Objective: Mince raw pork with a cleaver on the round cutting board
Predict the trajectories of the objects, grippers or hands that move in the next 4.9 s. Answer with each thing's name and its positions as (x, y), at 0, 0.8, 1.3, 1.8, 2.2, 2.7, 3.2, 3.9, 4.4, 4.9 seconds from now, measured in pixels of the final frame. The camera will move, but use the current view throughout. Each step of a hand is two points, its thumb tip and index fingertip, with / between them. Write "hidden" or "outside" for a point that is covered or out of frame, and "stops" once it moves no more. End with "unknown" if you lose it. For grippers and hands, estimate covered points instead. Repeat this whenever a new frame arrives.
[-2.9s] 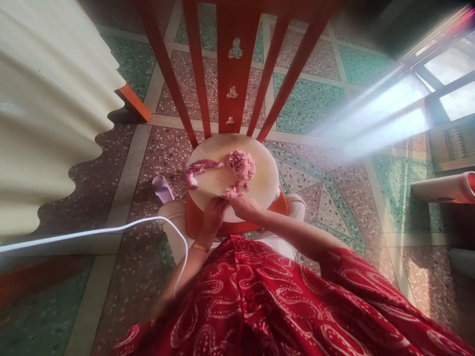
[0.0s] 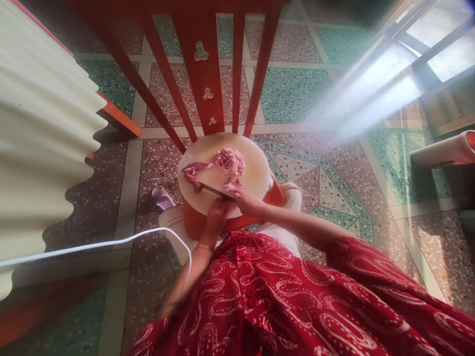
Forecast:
cleaver: (216, 192) (236, 180) (224, 189) (227, 185) (235, 193) (227, 177) (228, 183) (217, 184) (227, 186) (209, 184)
thick raw pork strip: (192, 179) (192, 179) (192, 179) (192, 179) (192, 179) (195, 178) (223, 193) (221, 192) stops
left hand: (229, 204)/(231, 201) (231, 194)/(231, 192) (230, 199)/(232, 194) (228, 197)/(231, 192) (191, 195)/(193, 191) (201, 189)/(198, 176) (226, 198)/(232, 189) (225, 196)/(229, 188) stops
right hand: (240, 204)/(232, 195) (254, 198)/(253, 198) (247, 204)/(242, 198) (247, 197)/(241, 195) (256, 197)/(252, 196) (248, 189)/(248, 189) (248, 195)/(247, 195) (239, 193)/(235, 192) (251, 193)/(247, 192) (239, 192)/(234, 192)

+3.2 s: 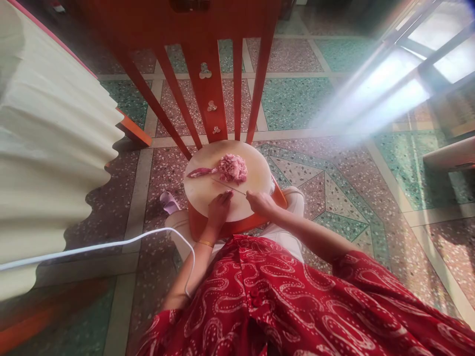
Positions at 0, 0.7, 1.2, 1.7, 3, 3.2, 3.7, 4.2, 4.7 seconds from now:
cleaver: (230, 187) (220, 188) (229, 190) (212, 188) (227, 191) (225, 190) (231, 185) (218, 189) (204, 184)
right hand: (249, 199)/(249, 198) (241, 197)/(237, 196) (253, 196)/(249, 196) (241, 196)/(236, 195) (246, 198)/(242, 197) (244, 198)/(242, 198) (253, 198)/(251, 197) (242, 198)/(238, 198) (232, 196)/(229, 194)

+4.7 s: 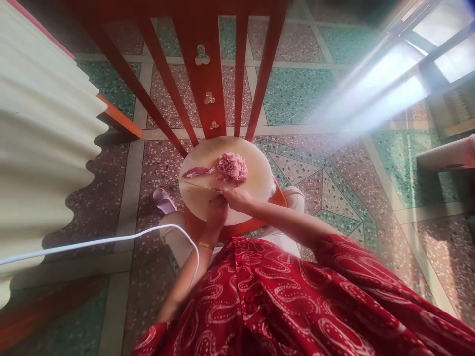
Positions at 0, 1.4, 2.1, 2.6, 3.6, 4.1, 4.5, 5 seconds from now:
cleaver: (201, 186) (207, 190) (212, 194) (212, 194) (228, 199) (225, 191) (213, 197) (229, 190)
right hand: (232, 199)/(228, 196) (235, 200)/(232, 199) (239, 203)/(235, 201) (242, 204)/(237, 200) (245, 207)/(243, 205) (248, 203)/(245, 200) (239, 206)/(235, 204) (249, 204)/(248, 200)

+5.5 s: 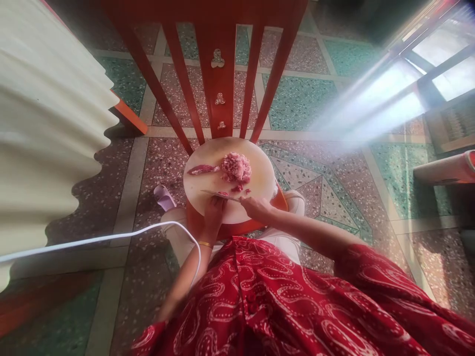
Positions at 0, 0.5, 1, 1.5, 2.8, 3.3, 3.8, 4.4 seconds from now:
cleaver: (220, 195) (231, 190) (212, 192) (224, 195) (206, 189) (227, 198) (232, 190) (212, 194)
left hand: (225, 201)/(226, 195) (224, 200)/(227, 197) (225, 201)/(227, 197) (226, 201)/(226, 197) (224, 220)/(225, 211) (212, 250)/(216, 241) (222, 226)/(223, 218) (222, 220)/(223, 213)
right hand: (246, 204)/(241, 203) (254, 203)/(249, 200) (239, 202)/(235, 200) (243, 206)/(241, 205) (233, 202)/(228, 197) (248, 210)/(244, 205) (253, 206)/(246, 198) (238, 205)/(232, 200)

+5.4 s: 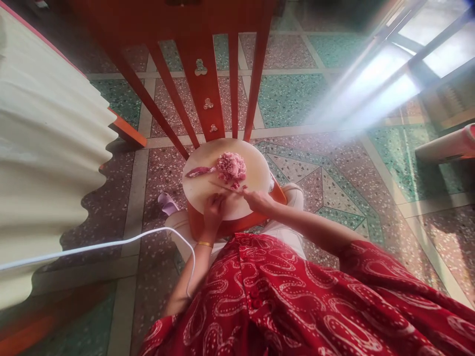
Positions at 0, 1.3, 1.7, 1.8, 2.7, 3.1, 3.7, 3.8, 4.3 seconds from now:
cleaver: (226, 188) (207, 192) (226, 191) (225, 196) (221, 196) (228, 194) (236, 183) (236, 183) (229, 192)
left hand: (224, 202)/(225, 197) (217, 228)/(217, 218) (223, 214)/(221, 206) (221, 221)/(220, 213) (223, 203)/(223, 202) (223, 203)/(224, 199) (226, 195)/(230, 188) (228, 199)/(230, 190) (228, 200)/(233, 192)
right hand: (251, 200)/(244, 195) (232, 202)/(227, 199) (251, 203)/(245, 199) (250, 206)/(244, 200) (241, 206)/(237, 202) (248, 201)/(243, 196) (256, 196)/(249, 189) (256, 196)/(249, 189) (255, 201)/(248, 198)

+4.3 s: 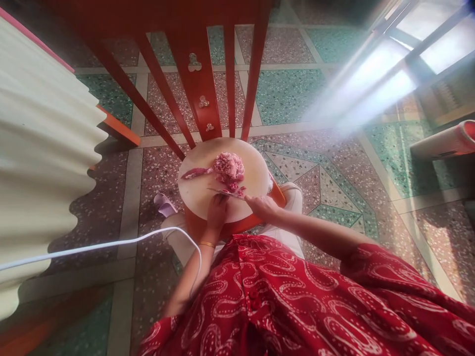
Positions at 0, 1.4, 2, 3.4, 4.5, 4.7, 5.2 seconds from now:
cleaver: (226, 194) (228, 194) (227, 191) (231, 195) (222, 191) (232, 189) (203, 189)
right hand: (253, 203)/(246, 200) (250, 203)/(245, 200) (252, 199)/(246, 196) (252, 204)/(246, 201) (242, 201)/(237, 198) (254, 202)/(250, 199) (228, 199)/(224, 196)

